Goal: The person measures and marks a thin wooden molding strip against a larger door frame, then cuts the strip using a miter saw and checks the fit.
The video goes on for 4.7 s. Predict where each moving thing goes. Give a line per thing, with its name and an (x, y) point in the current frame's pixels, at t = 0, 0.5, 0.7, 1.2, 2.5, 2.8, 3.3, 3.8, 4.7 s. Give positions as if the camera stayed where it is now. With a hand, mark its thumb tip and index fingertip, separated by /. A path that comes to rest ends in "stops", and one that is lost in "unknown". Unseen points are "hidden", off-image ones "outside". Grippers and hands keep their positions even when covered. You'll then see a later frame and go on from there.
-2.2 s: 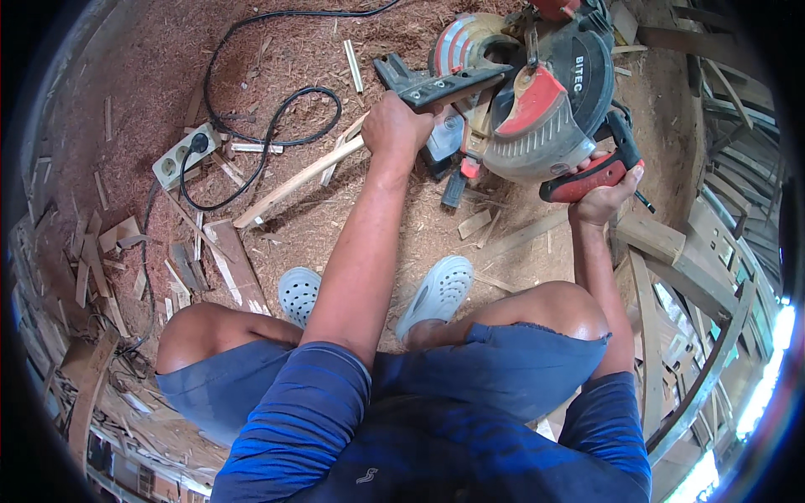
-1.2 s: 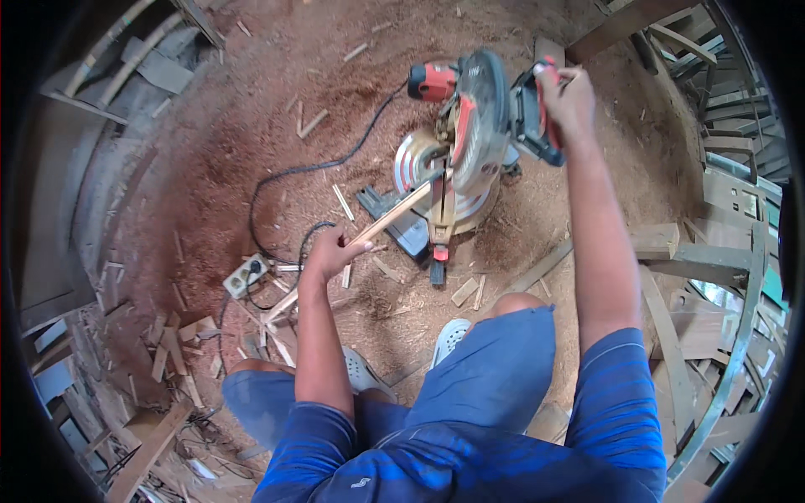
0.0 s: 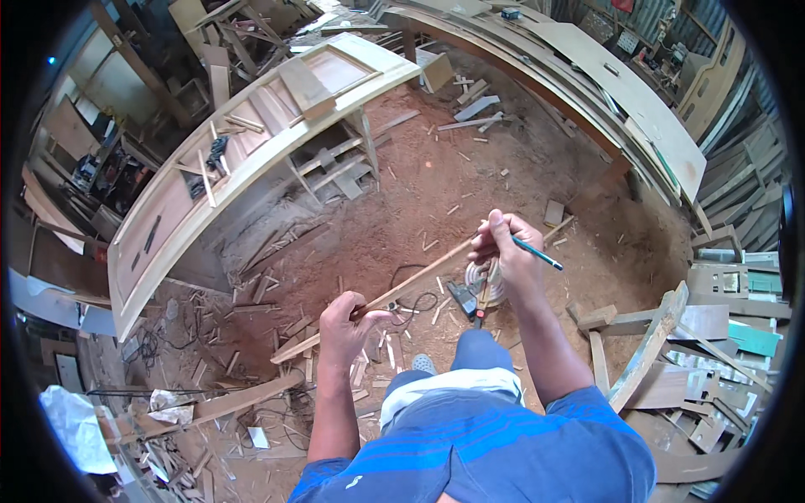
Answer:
thin wooden molding strip: (381, 301) (293, 201) (286, 171) (279, 130) (275, 109) (276, 110) (277, 113) (280, 117) (277, 104)
green pencil: (531, 249) (427, 230) (373, 207) (316, 135) (314, 90) (311, 91) (323, 67) (356, 48) (484, 13)
wide brown wooden plank: (306, 86) (306, 86) (306, 86) (306, 86) (300, 83) (301, 85) (307, 76) (339, 52) (465, 19)
left hand: (390, 314)/(361, 312) (297, 200)/(301, 204) (265, 149)/(272, 158) (287, 135)/(272, 134) (280, 112)/(272, 108) (280, 111)/(272, 108) (280, 113)/(272, 109) (281, 117)/(271, 114) (306, 117)/(289, 111)
right hand: (492, 215)/(481, 236) (401, 220)/(395, 231) (348, 207)/(350, 206) (300, 133)/(303, 133) (301, 100)/(321, 79) (299, 106)/(319, 78) (305, 85)/(327, 67) (336, 59)/(365, 49) (472, 28)/(483, 14)

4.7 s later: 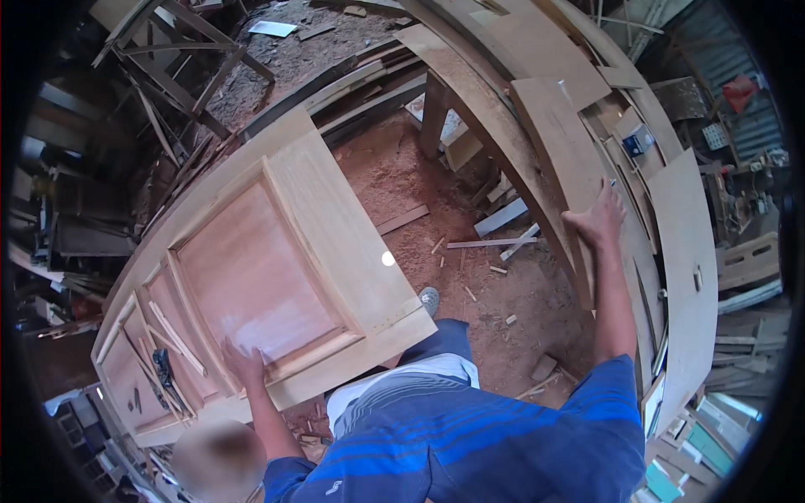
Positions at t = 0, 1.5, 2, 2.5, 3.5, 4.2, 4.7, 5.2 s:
green pencil: (610, 187) (302, 302) (194, 302) (193, 305) (193, 305) (193, 299) hidden hidden
wide brown wooden plank: (566, 170) (544, 146) stops
left hand: (252, 350)/(225, 337) (233, 362)/(220, 357) (235, 361)/(220, 350) (238, 367)/(225, 357) (234, 364)/(221, 353) (233, 387)/(226, 376) (255, 403)/(250, 399) (239, 396)/(237, 392)
right hand: (569, 218)/(606, 178) (291, 294)/(287, 275) (193, 308)/(185, 285) (194, 308)/(184, 288) (194, 306)/(184, 288) (191, 298)/(179, 280) stops

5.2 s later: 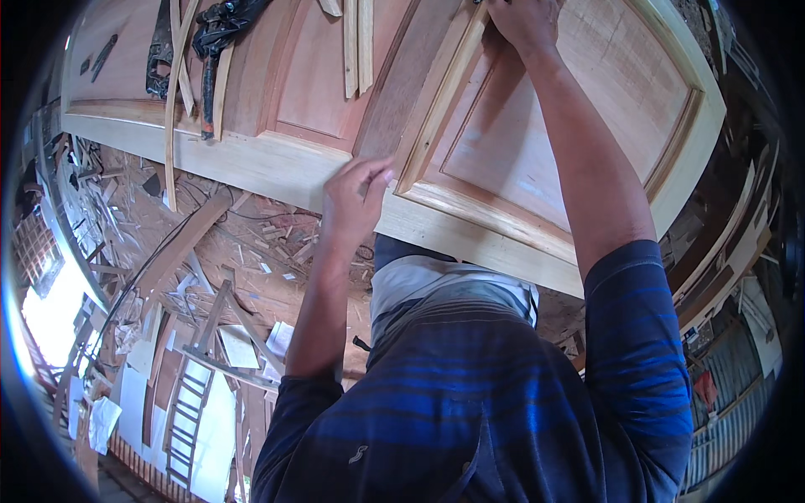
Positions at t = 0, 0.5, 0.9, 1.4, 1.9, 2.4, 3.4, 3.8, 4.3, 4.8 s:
thin wooden molding strip: (460, 57) (463, 55) (462, 52) (467, 37) (464, 26) (468, 17) (475, 24) (469, 31) (384, 118) (318, 400)
green pencil: hidden hidden outside outside outside outside outside outside (485, 212) (375, 439)
left hand: (393, 176)/(389, 161) (421, 165)/(406, 148) (414, 166)/(405, 148) (425, 169)/(417, 135) (410, 167)/(406, 144) (406, 172)/(402, 154) (417, 168)/(414, 145) (422, 154)/(417, 131) (379, 258)/(363, 247) (377, 371)/(363, 367)
right hand: outside outside outside outside outside outside outside outside (356, 214)/(369, 100) (342, 447)/(323, 436)

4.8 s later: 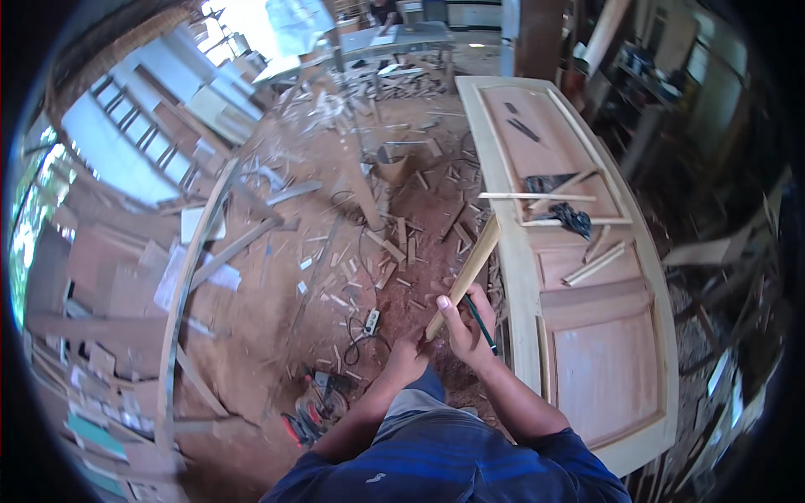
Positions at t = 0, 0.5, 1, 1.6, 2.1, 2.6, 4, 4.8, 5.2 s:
thin wooden molding strip: (462, 283) (306, 266) (202, 300) (205, 299) (197, 313) (164, 333) (245, 328) (339, 357) (338, 373)
red and gray miter saw: (312, 412) (312, 412) (312, 412) (312, 412) (312, 412) (312, 412) (312, 412) (318, 428) (313, 431)
green pencil: (479, 322) (340, 281) (304, 272) (263, 209) (220, 232) (156, 275) (216, 375) (296, 453) (297, 461)
left hand: (438, 342)/(433, 331) (348, 322)/(348, 323) (205, 295)/(211, 288) (196, 324)/(191, 323) (200, 334)/(192, 338) (183, 337)/(188, 336) (236, 346)/(245, 345) (332, 368)/(332, 362) (330, 383)/(335, 374)
right hand: (443, 301)/(448, 283) (308, 274)/(306, 259) (283, 277)/(282, 275) (245, 228)/(239, 229) (210, 249)/(206, 253) (152, 291)/(152, 295) (228, 376)/(233, 380) (307, 452)/(305, 450) (305, 457)/(305, 456)

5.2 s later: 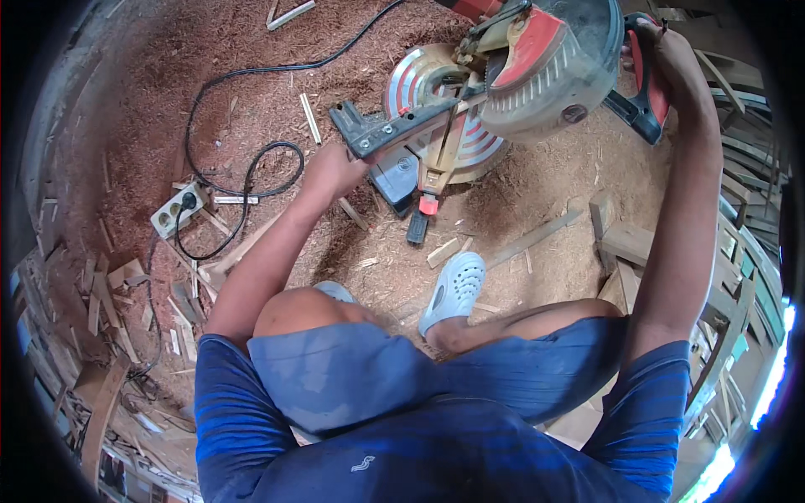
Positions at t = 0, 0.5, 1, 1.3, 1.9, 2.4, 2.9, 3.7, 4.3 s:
thin wooden molding strip: (342, 165) (336, 175) (334, 180) stops
red and gray miter saw: (551, 63) (540, 100) (527, 116) (526, 118) (513, 128) (503, 139) (500, 143) (498, 143) (485, 147)
green pencil: (662, 30) hidden hidden hidden hidden (616, 233) (608, 236) (600, 241) (571, 246)
left hand: (382, 155)/(355, 171) (378, 159)/(355, 165) (369, 156)/(354, 164) (369, 155)/(352, 162) (370, 157)/(355, 165) (360, 158)/(353, 165) stops
right hand: (633, 19)/(624, 33) (646, 63)/(630, 72) (652, 96)/(623, 97) (664, 99)/(619, 100) (646, 144)/(603, 143) (619, 174)/(579, 163) (616, 181)/(577, 166) (609, 190)/(572, 171) (588, 200)/(547, 183)

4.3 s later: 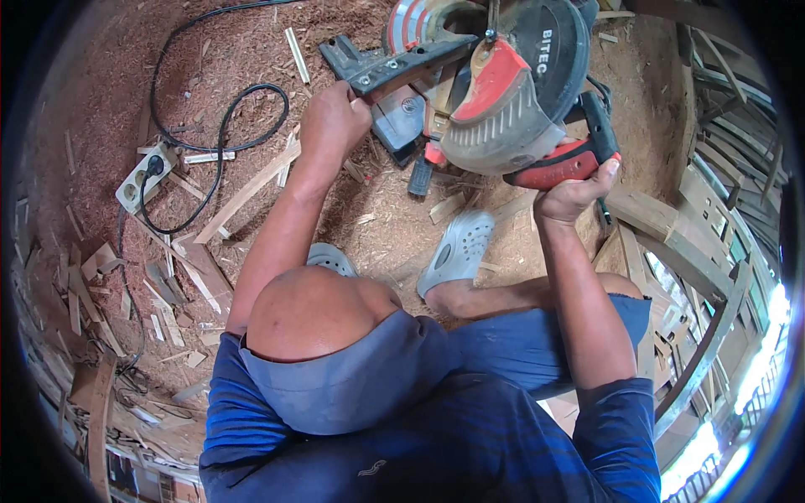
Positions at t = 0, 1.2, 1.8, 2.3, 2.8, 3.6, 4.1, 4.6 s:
thin wooden molding strip: (324, 128) (326, 124) (327, 125) (327, 121) (328, 120) (93, 235) hidden hidden
red and gray miter saw: (516, 91) (538, 85) (521, 90) (511, 87) (557, 66) outside hidden hidden
green pencil: (604, 209) (650, 197) (613, 206) (602, 204) (702, 153) hidden hidden hidden
left hand: (358, 101)/(352, 102) (360, 101)/(352, 99) (358, 101)/(352, 99) (362, 96)/(353, 97) (368, 93)/(350, 98) (99, 220)/(107, 252) unknown
right hand: (627, 163)/(578, 138) (654, 145)/(607, 128) (632, 161)/(577, 140) (616, 159)/(561, 141) (696, 101)/(636, 88) (653, 22)/(664, 25) unknown

